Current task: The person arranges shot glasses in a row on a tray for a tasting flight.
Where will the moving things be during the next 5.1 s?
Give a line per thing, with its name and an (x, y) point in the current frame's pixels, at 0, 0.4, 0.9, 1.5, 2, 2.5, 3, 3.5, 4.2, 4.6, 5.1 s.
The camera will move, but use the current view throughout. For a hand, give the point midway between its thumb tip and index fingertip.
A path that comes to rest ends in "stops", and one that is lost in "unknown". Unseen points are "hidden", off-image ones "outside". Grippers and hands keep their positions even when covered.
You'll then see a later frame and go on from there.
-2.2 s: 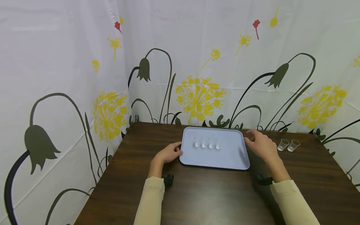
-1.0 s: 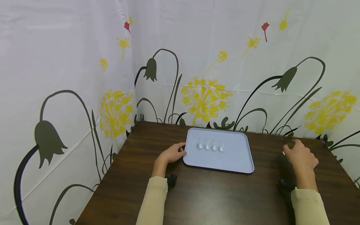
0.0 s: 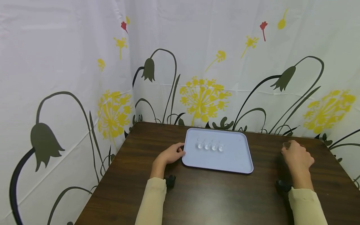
clear shot glass: (286, 148) (284, 147) (275, 145) (262, 144) (250, 144) (237, 144) (230, 147) stops
right hand: (279, 145) (277, 144) (268, 143) (253, 142) (240, 141) (228, 142) (222, 143) (222, 143) (226, 140) (249, 138) (282, 136)

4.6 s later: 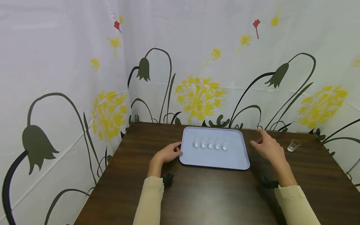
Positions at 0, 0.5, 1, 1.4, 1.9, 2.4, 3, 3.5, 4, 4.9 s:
clear shot glass: (294, 146) (294, 146) (294, 146) (294, 145) (294, 145) (294, 145) (293, 141) (284, 140) (268, 139) (247, 142)
right hand: (245, 135) (277, 133) (289, 139) (287, 141) (286, 142) (286, 141) (284, 140) (275, 139) (258, 138) (237, 142)

